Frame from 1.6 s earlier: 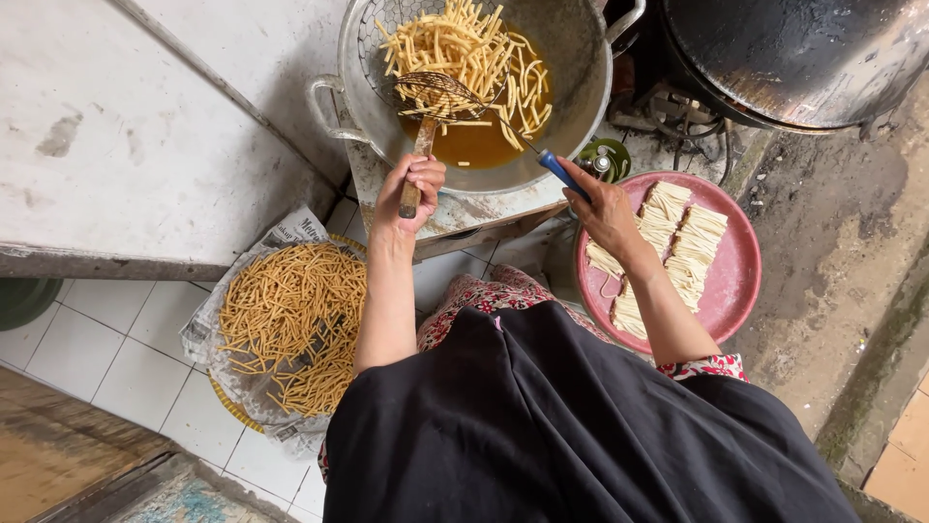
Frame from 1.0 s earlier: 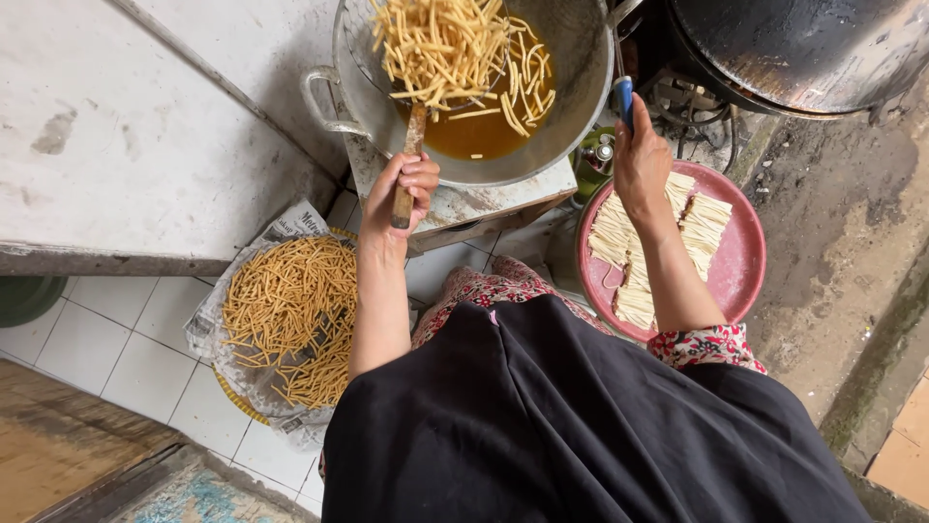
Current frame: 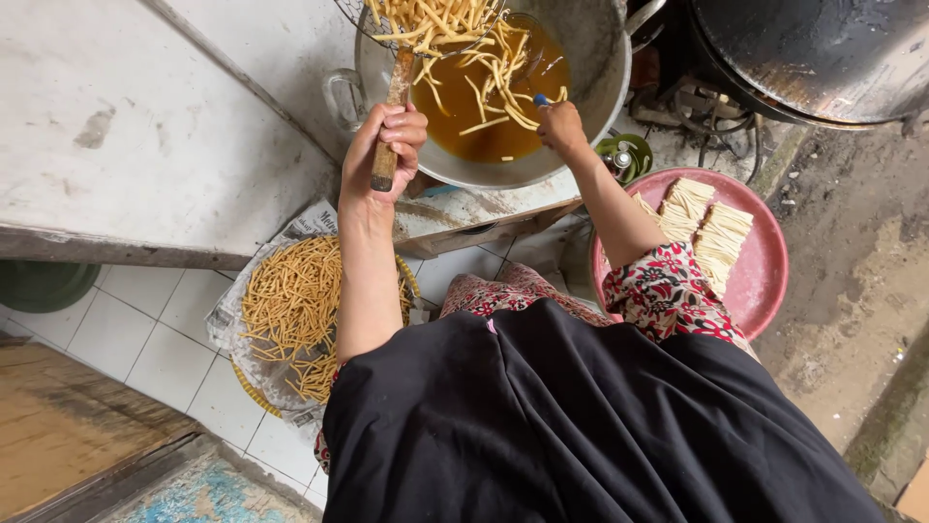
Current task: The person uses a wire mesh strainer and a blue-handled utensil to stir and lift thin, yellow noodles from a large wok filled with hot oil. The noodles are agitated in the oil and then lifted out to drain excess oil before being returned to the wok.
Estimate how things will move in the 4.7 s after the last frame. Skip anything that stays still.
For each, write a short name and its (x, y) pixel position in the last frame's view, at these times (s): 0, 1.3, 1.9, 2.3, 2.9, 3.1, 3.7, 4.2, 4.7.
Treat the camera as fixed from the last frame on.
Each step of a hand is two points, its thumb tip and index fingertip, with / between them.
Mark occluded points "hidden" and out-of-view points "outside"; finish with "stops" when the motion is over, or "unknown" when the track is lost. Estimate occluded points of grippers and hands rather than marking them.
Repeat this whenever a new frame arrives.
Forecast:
wire mesh strainer with wooden handle: (408, 39) (424, 95) (446, 110) (426, 90) (406, 63) (403, 64) (397, 64) (400, 85) (434, 100)
blue-handled wire skimmer: (531, 87) (607, 30) (539, 33) (621, 41) (562, 92) (524, 96) (479, 124) (589, 65) (534, 35)
bunch of fried yellow noodles: (433, 15) (444, 52) (468, 63) (449, 49) (430, 44) (427, 48) (420, 47) (422, 45) (453, 57)
left hand: (398, 110)/(409, 102) (417, 147)/(419, 148) (437, 155)/(432, 163) (412, 151)/(419, 152) (395, 130)/(402, 129) (394, 130)/(400, 131) (390, 129)/(398, 124) (394, 140)/(399, 140) (425, 148)/(422, 151)
right hand: (543, 110)/(537, 123) (635, 74)/(619, 70) (564, 92)/(568, 53) (630, 92)/(641, 65) (583, 120)/(577, 121) (551, 124)/(545, 130) (518, 142)/(515, 154) (614, 102)/(605, 106) (562, 84)/(565, 63)

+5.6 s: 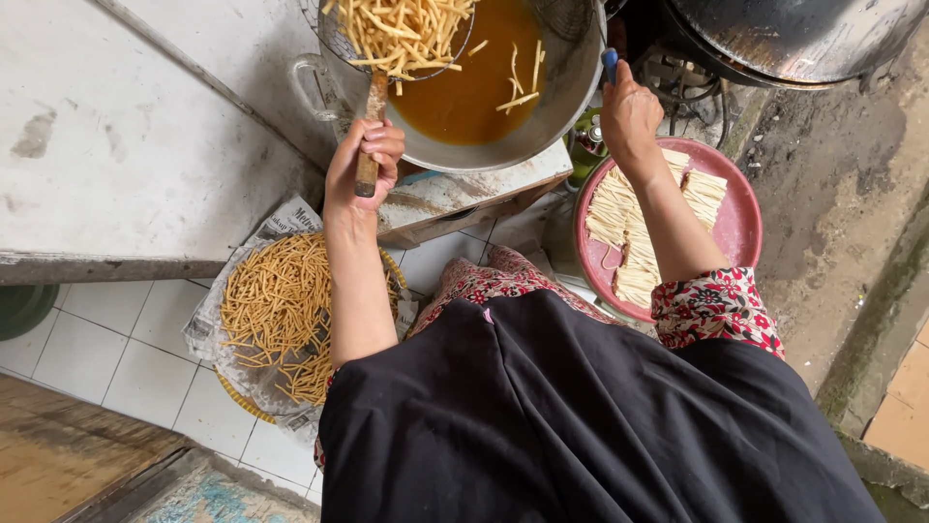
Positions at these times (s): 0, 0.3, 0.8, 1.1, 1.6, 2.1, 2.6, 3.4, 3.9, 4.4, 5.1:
wire mesh strainer with wooden handle: (383, 62) (374, 57) (375, 57) (373, 63) (393, 78) (410, 79) (399, 62) (377, 23) (376, 31) (389, 57) (410, 51)
blue-handled wire skimmer: (599, 36) (575, 73) (518, 89) (506, 72) outside (498, 27) (580, 3) (475, 50) (455, 101) outside outside
bunch of fried yellow noodles: (402, 25) (393, 25) (398, 23) (391, 23) (408, 25) (425, 24) (415, 13) (406, 12) (397, 13) (403, 1) outside
left hand: (376, 122)/(381, 123) (369, 118)/(374, 120) (368, 122)/(378, 116) (365, 130)/(376, 125) (386, 138)/(392, 139) (402, 138)/(406, 137) (389, 126)/(397, 126) (365, 101)/(375, 99) (360, 105)/(375, 96) (379, 124)/(387, 123) (395, 109)/(403, 111)
right hand: (612, 82)/(625, 59) (604, 106)/(600, 122) (547, 112)/(543, 122) (541, 96)/(537, 105) (575, 40)/(568, 23) (528, 95)/(528, 52) (584, 66)/(593, 39) (495, 83)/(494, 90) (500, 119)/(495, 118) (601, 14)/outside (572, 36)/outside

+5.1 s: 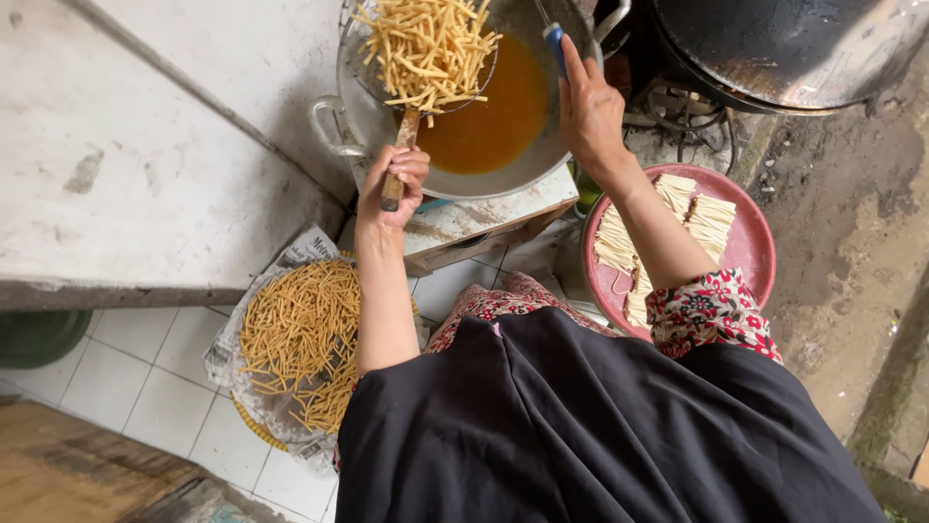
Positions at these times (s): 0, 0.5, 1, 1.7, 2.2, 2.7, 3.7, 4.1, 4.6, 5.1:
wire mesh strainer with wooden handle: (415, 96) (424, 79) (424, 44) (433, 84) (421, 22) (433, 68) (436, 43) (427, 55) (404, 69) (404, 77)
blue-handled wire skimmer: (543, 15) (557, 92) (501, 112) (478, 110) (492, 53) (489, 92) (502, 76) (533, 91) (489, 96) (491, 131)
bunch of fried yellow noodles: (428, 49) (437, 27) (446, 14) (450, 39) (443, 15) (449, 35) (458, 21) (447, 27) (422, 42) (423, 61)
left hand: (402, 147)/(410, 148) (399, 142)/(414, 135) (399, 125)/(414, 117) (412, 156)/(425, 148) (394, 98)/(414, 98) (416, 141)/(429, 137) (416, 129)/(427, 125) (412, 140)/(424, 130) (399, 150)/(407, 140) (395, 150)/(406, 149)
right hand: (565, 77)/(569, 37) (571, 143)/(567, 135) (519, 158)/(513, 158) (502, 143)/(498, 150) (510, 83)/(505, 85) (510, 120)/(505, 127) (525, 116)/(514, 112) (539, 126)/(536, 135) (508, 129)/(509, 131) (539, 153)/(534, 161)

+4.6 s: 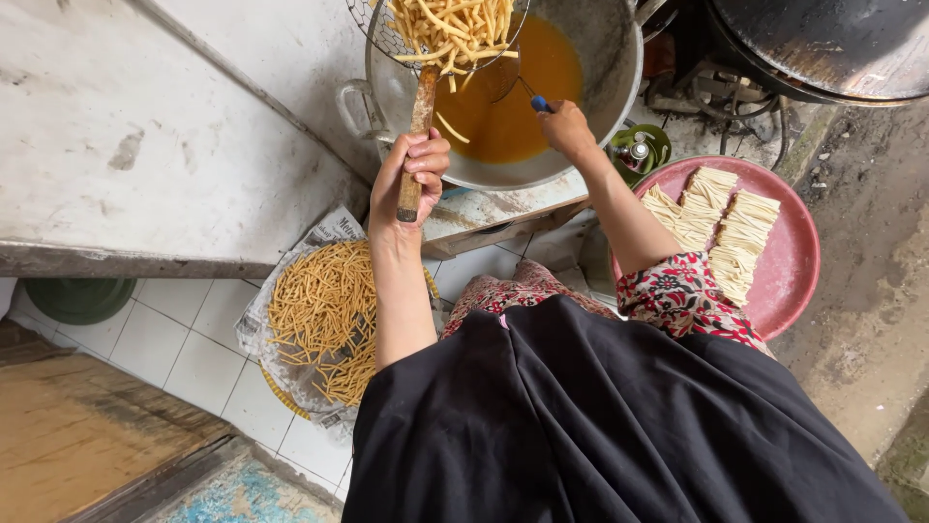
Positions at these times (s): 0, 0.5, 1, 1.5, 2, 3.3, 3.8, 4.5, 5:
wire mesh strainer with wooden handle: (431, 55) (432, 63) (434, 67) (444, 82) (455, 84) (447, 81) (425, 46) (440, 40) (441, 42)
blue-handled wire skimmer: (521, 80) (520, 119) (525, 119) outside (548, 26) (562, 16) (610, 98) (529, 110) (540, 120)
bunch of fried yellow noodles: (451, 26) (452, 47) (453, 39) (456, 29) (473, 32) (462, 27) (437, 8) (457, 4) (454, 8)
left hand: (424, 139)/(432, 129) (420, 138)/(430, 137) (424, 145)/(434, 139) (430, 149)/(440, 149) (443, 151)/(451, 151) (434, 150)/(444, 143) (398, 100)/(406, 103) (420, 100)/(432, 94) (417, 99)/(431, 94)
right hand: (538, 116)/(540, 117) (569, 144)/(563, 151) (580, 140)/(574, 145) (661, 48)/(648, 50) (581, 102)/(585, 57) (587, 101)/(587, 54) (629, 175)/(636, 139) (568, 190)/(567, 155) (581, 195)/(577, 161)

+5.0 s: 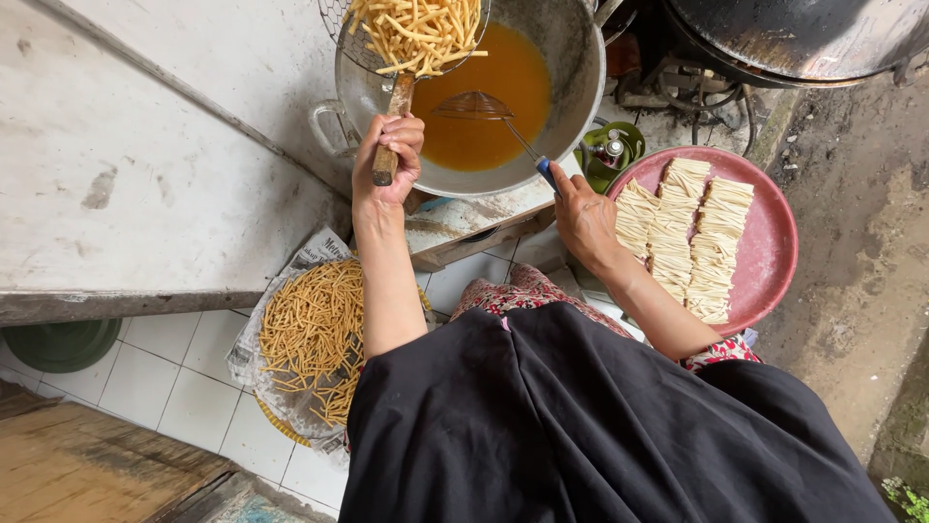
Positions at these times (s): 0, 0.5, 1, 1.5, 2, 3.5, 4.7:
wire mesh strainer with wooden handle: (408, 61) (415, 62) (429, 86) (411, 30) (441, 96) (463, 111) (437, 112)
blue-handled wire skimmer: (512, 128) (506, 118) (481, 103) (489, 43) (492, 109) (495, 135) (488, 138)
bunch of fried yellow noodles: (418, 28) (426, 28) (441, 43) (417, 23) (454, 54) (474, 69) (446, 57)
left hand: (389, 118)/(403, 112) (397, 129)/(411, 121) (415, 157)/(428, 147) (384, 99)/(412, 98) (417, 150)/(438, 154) (446, 199)/(460, 187) (440, 205)/(449, 194)
right hand: (559, 197)/(552, 165) (541, 151)/(534, 152) (505, 132)/(501, 138) (510, 73)/(503, 74) (514, 138)/(522, 145) (511, 171)/(506, 163) (510, 173)/(505, 168)

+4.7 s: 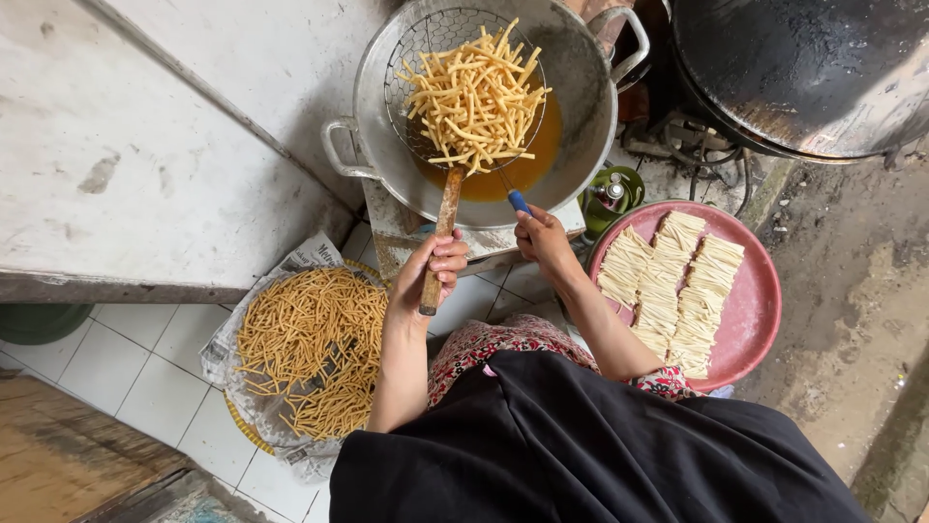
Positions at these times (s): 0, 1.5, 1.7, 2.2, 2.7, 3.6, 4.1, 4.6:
wire mesh strainer with wooden handle: (459, 151) (463, 128) (463, 99) (460, 124) (465, 160) (465, 103) (458, 123) (455, 156)
blue-handled wire skimmer: (502, 176) (510, 153) (519, 124) (514, 147) (511, 176) (521, 130) (508, 150) (499, 174)
bunch of fried yellow noodles: (475, 100) (484, 69) (488, 45) (482, 68) (482, 110) (494, 55) (481, 63) (473, 103)
left hand: (449, 240)/(460, 231) (448, 217)/(462, 208) (451, 208)/(464, 196) (450, 218)/(462, 208) (454, 235)/(465, 227) (452, 213)/(465, 200) (443, 218)/(456, 210) (443, 235)/(454, 226)
right hand: (520, 213)/(515, 207) (529, 188)/(522, 181) (535, 169)/(526, 160) (532, 185)/(525, 176) (530, 205)/(523, 198) (536, 173)/(526, 164) (524, 183)/(517, 175) (519, 201)/(512, 200)

